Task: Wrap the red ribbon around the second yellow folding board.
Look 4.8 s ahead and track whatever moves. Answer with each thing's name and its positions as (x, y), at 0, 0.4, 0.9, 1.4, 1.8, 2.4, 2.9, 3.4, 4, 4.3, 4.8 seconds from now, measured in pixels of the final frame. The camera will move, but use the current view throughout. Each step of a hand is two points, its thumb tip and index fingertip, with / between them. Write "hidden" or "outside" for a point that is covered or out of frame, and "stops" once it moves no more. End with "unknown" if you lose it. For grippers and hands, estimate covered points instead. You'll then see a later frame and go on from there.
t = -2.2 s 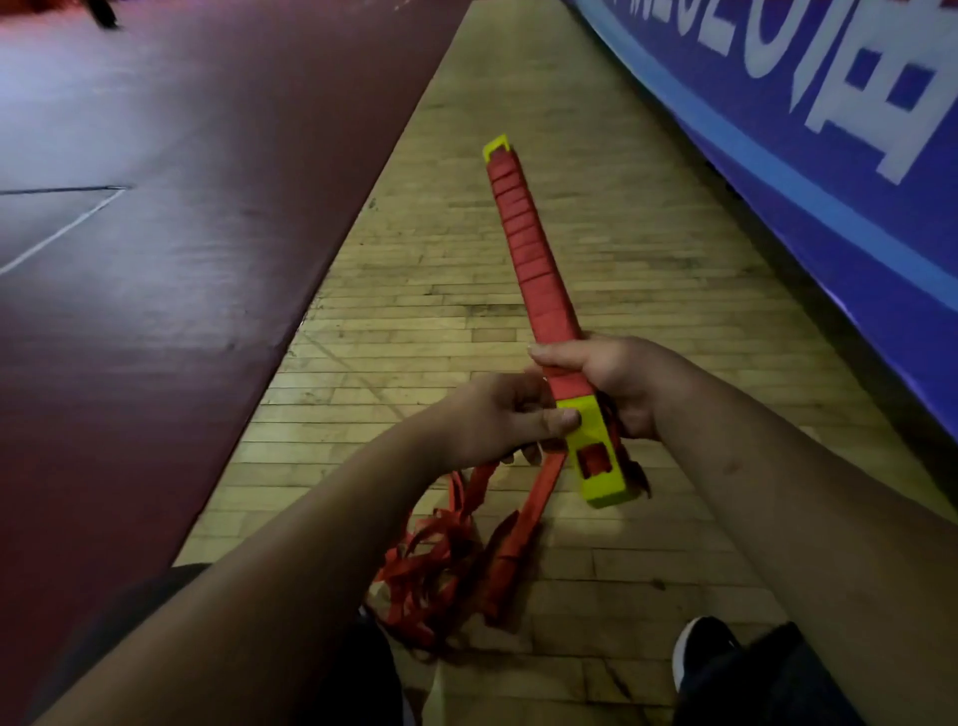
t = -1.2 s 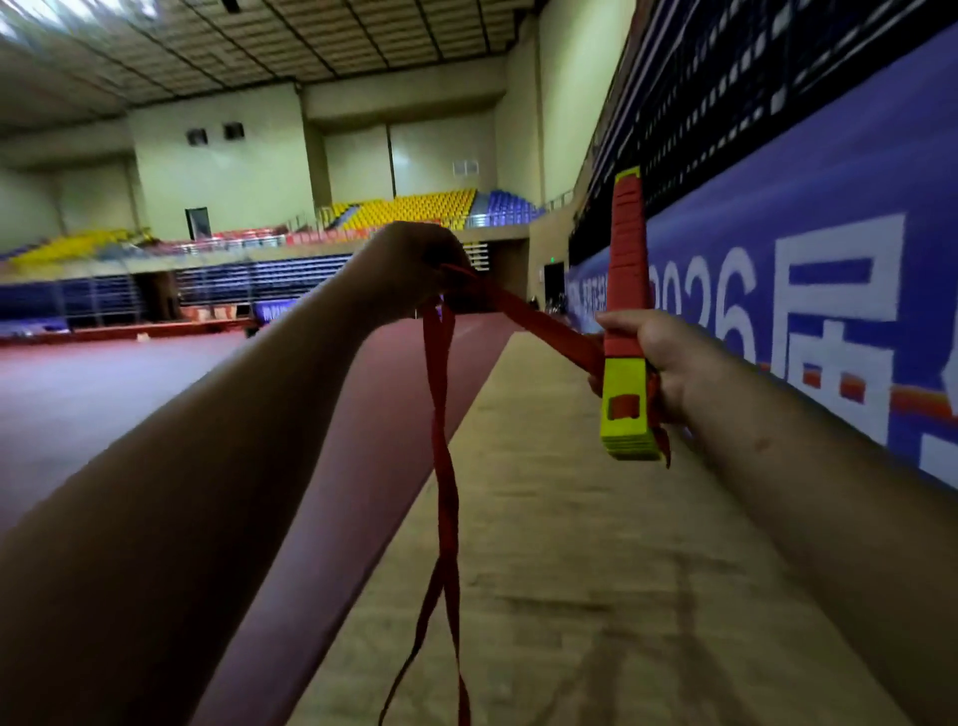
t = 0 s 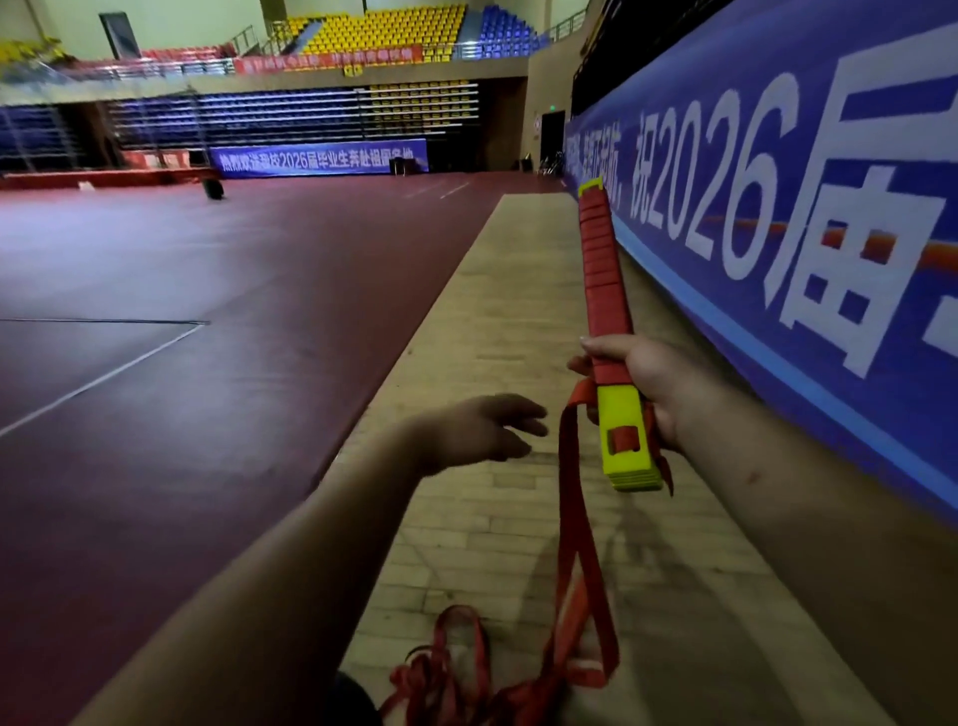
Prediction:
yellow folding board wrapped in red: (609, 326) (606, 371) (619, 450) (612, 456) (607, 445) (610, 433) (601, 439) (619, 471) (618, 466) (621, 459) (637, 470)
long red ribbon: (569, 599) (519, 652) (512, 687) (517, 672) (514, 687) (511, 684) (520, 701) (519, 692) (519, 707) (520, 704) (519, 695)
left hand: (519, 454)/(544, 425) (573, 519)/(574, 517) (575, 583)/(565, 580) (575, 574)/(554, 574) (575, 549)/(577, 559) (570, 523)/(572, 549) (606, 557)/(568, 561) (608, 614)/(592, 609) (613, 602)/(588, 605) (609, 592)/(594, 598) (609, 600)/(585, 621)
right hand: (577, 347)/(576, 354) (579, 402)/(582, 401) (594, 488)/(600, 487) (590, 489)/(595, 485) (586, 486)/(593, 481) (626, 445)/(591, 455) (587, 462)/(593, 437) (631, 436)/(592, 449) (612, 442)/(602, 447) (615, 440)/(603, 442) (617, 449)/(597, 438)

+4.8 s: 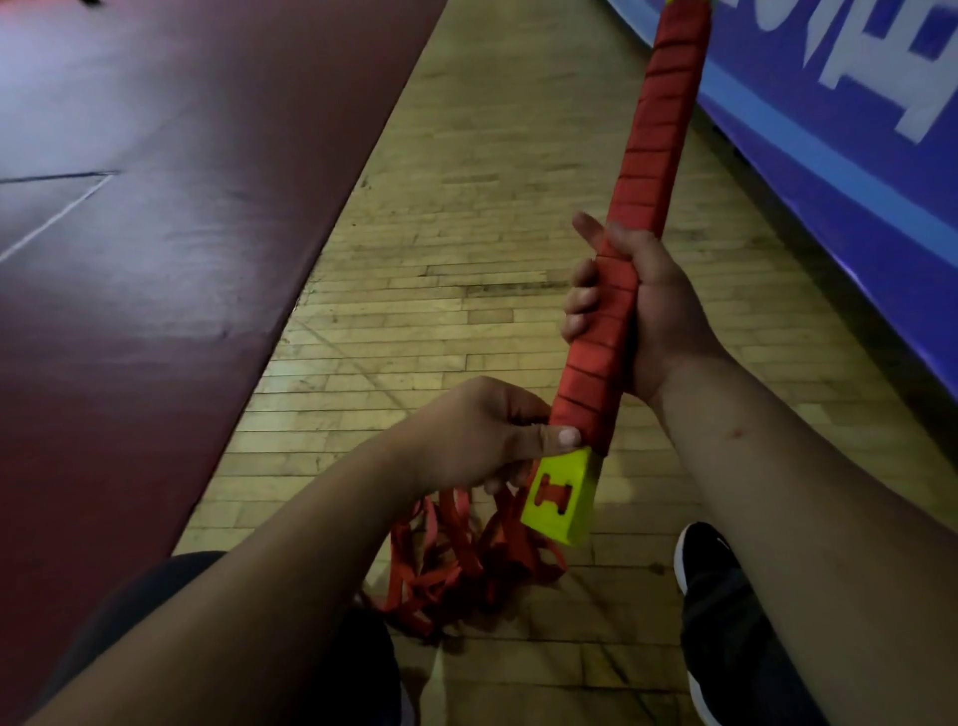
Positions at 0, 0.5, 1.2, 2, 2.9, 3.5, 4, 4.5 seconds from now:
yellow folding board wrapped in red: (623, 262) (623, 258) (633, 265) (617, 271) (622, 278) (630, 288) (620, 257) (609, 260)
left hand: (575, 434)/(544, 461) (582, 447)/(544, 467) (587, 455)/(565, 469) (560, 452)/(559, 458) (592, 458)/(547, 466) (595, 416)/(558, 462) (550, 433)/(543, 458) (578, 456)/(525, 457)
right hand: (594, 230)/(568, 224) (573, 253)/(576, 259) (644, 226)/(595, 235) (573, 263)/(568, 257) (585, 264)/(586, 271) (637, 230)/(585, 236) (583, 250)/(578, 257) (568, 257)/(573, 263)

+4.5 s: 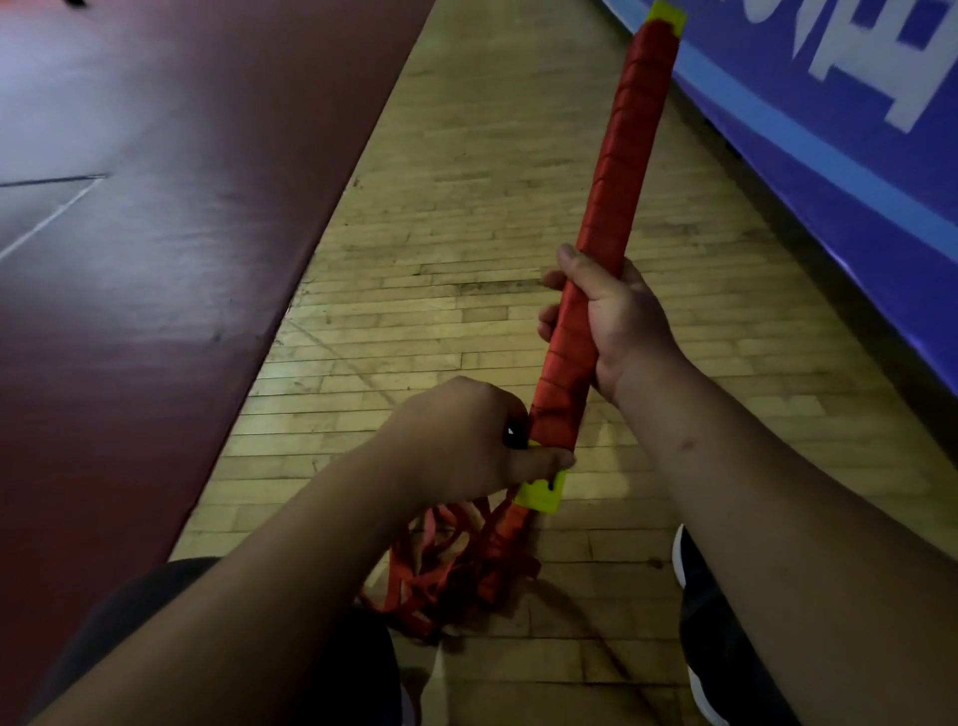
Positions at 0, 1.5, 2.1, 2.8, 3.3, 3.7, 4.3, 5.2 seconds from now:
yellow folding board wrapped in red: (599, 254) (602, 273) (602, 259) (611, 257) (617, 263) (613, 264) (615, 269) (631, 258)
left hand: (571, 453)/(518, 455) (581, 475)/(560, 484) (558, 460)/(535, 473) (568, 452)/(550, 462) (556, 453)/(535, 473) (538, 453)/(527, 476) (578, 467)/(542, 464) (592, 461)/(572, 483)
right hand: (557, 252)/(563, 259) (604, 234)/(555, 242) (576, 252)/(571, 259) (594, 238)/(578, 256) (589, 243)/(569, 242) (565, 264)/(566, 276) (571, 253)/(568, 271) (639, 224)/(592, 224)

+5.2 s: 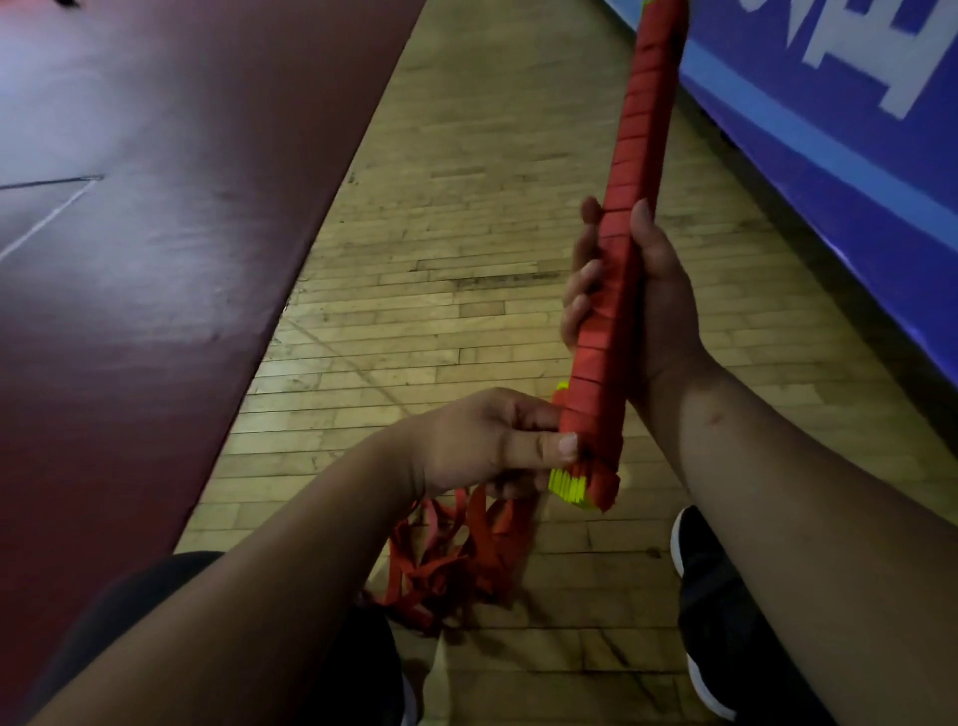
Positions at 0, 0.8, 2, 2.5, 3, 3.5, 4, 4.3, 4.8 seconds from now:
yellow folding board wrapped in red: (621, 247) (599, 243) (592, 241) (592, 241) (598, 241) (577, 245) (575, 255) (578, 257) (578, 268)
long red ribbon: (445, 554) (429, 560) (432, 560) (432, 568) (431, 560) (431, 563) (425, 576) (434, 585) (422, 571)
left hand: (583, 448)/(565, 471) (555, 455)/(517, 471) (554, 472)/(536, 483) (568, 473)/(532, 487) (548, 472)/(554, 483) (535, 500)/(538, 508) (569, 473)/(524, 496) (578, 491)/(533, 494) (580, 512)/(543, 519)
right hand: (629, 213)/(583, 214) (558, 248)/(561, 254) (570, 237)/(549, 253) (557, 242)/(557, 263) (619, 208)/(548, 239) (554, 233)/(533, 263) (538, 242)/(541, 261) (551, 241)/(551, 264) (550, 255)/(523, 258)

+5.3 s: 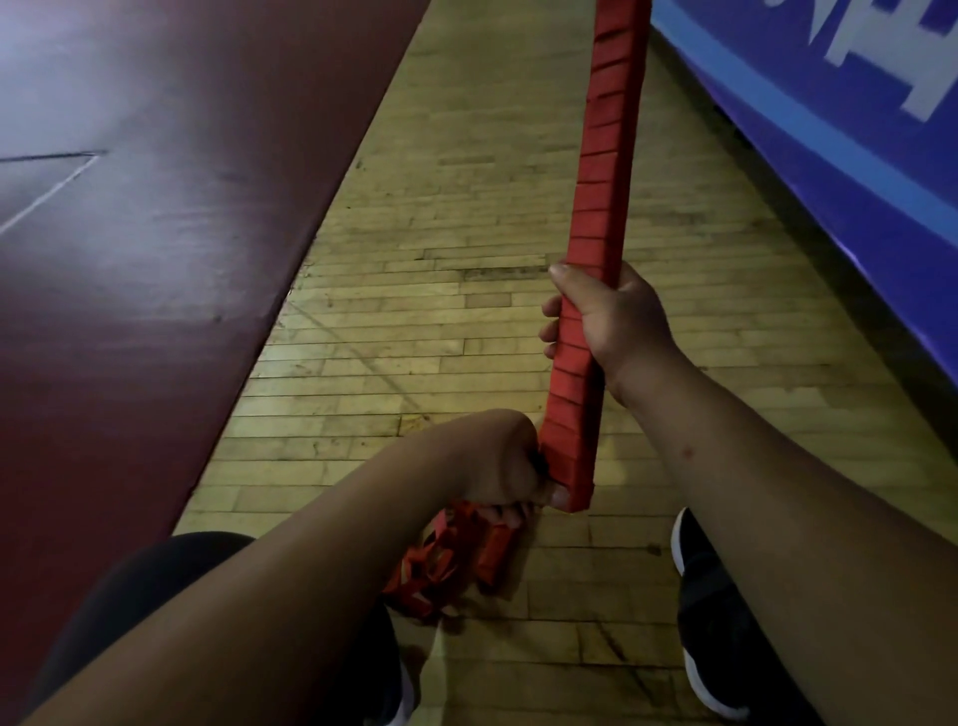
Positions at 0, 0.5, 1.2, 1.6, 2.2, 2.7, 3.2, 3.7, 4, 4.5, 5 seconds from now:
yellow folding board wrapped in red: (594, 247) (603, 245) (590, 264) (575, 251) (588, 250) (614, 301) (598, 277) (590, 262) (595, 250) (593, 270) (611, 273)
long red ribbon: (431, 561) (443, 567) (440, 561) (447, 559) (444, 578) (436, 556) (436, 550) (433, 550) (438, 560) (443, 549) (437, 552)
left hand: (565, 491)/(538, 496) (598, 470)/(554, 478) (572, 528)/(572, 512) (542, 495)/(540, 501) (585, 481)/(538, 499) (589, 519)/(563, 524) (561, 499)/(545, 516) (573, 477)/(530, 506) (569, 467)/(520, 499) (565, 493)/(539, 504) (566, 488)/(543, 504)
right hand: (554, 266)/(558, 270) (568, 250)/(565, 269) (578, 238)/(534, 256) (539, 256)/(535, 268) (556, 251)/(553, 262) (617, 232)/(553, 240) (574, 249)/(547, 256) (553, 260)/(548, 264) (556, 252)/(562, 264) (595, 233)/(538, 252) (596, 226)/(551, 242)

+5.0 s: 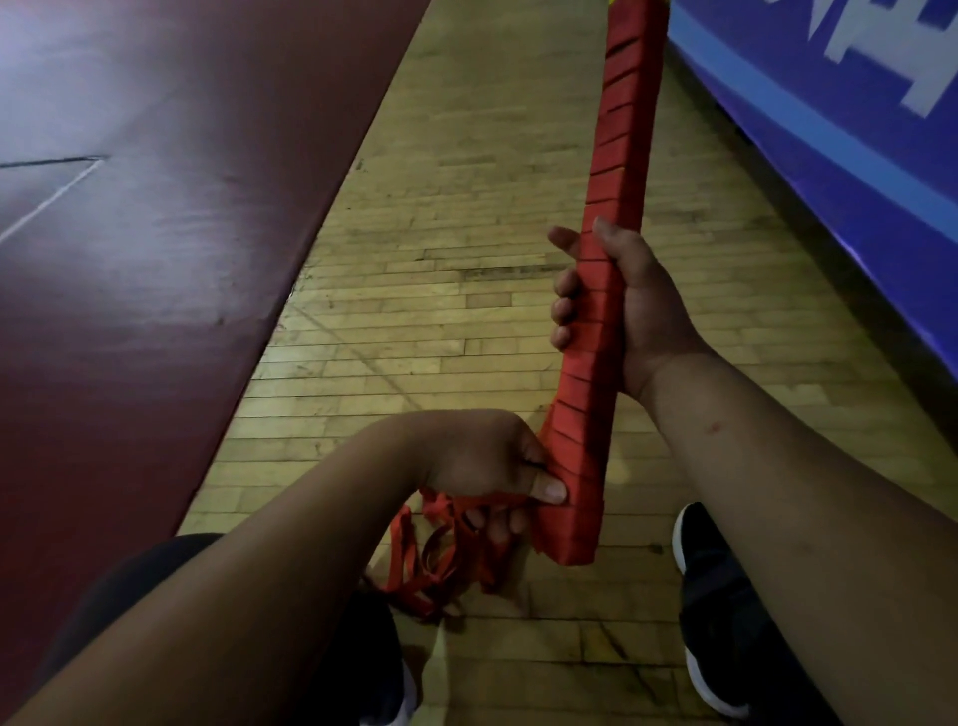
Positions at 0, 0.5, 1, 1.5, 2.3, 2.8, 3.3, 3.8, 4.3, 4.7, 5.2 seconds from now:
yellow folding board wrapped in red: (605, 272) (591, 259) (610, 252) (605, 283) (585, 263) (604, 272) (611, 294) (584, 276) (585, 269) (609, 265) (631, 304)
long red ribbon: (434, 551) (439, 549) (448, 557) (448, 550) (445, 545) (451, 544) (454, 547) (445, 545) (444, 547) (457, 569) (457, 550)
left hand: (562, 487)/(540, 502) (564, 487)/(529, 496) (580, 477)/(547, 473) (570, 498)/(565, 503) (559, 485)/(543, 488) (585, 463)/(563, 474) (573, 503)/(569, 511) (544, 475)/(537, 490) (540, 463)/(519, 494) (582, 460)/(527, 470) (594, 494)/(581, 513)
right hand: (589, 226)/(545, 242) (551, 240)/(551, 252) (572, 233)/(570, 252) (580, 237)/(542, 233) (546, 280)/(547, 269) (583, 237)/(565, 260) (605, 228)/(558, 231) (551, 259)/(538, 260) (548, 260)/(549, 263) (579, 240)/(583, 253) (657, 213)/(578, 226)

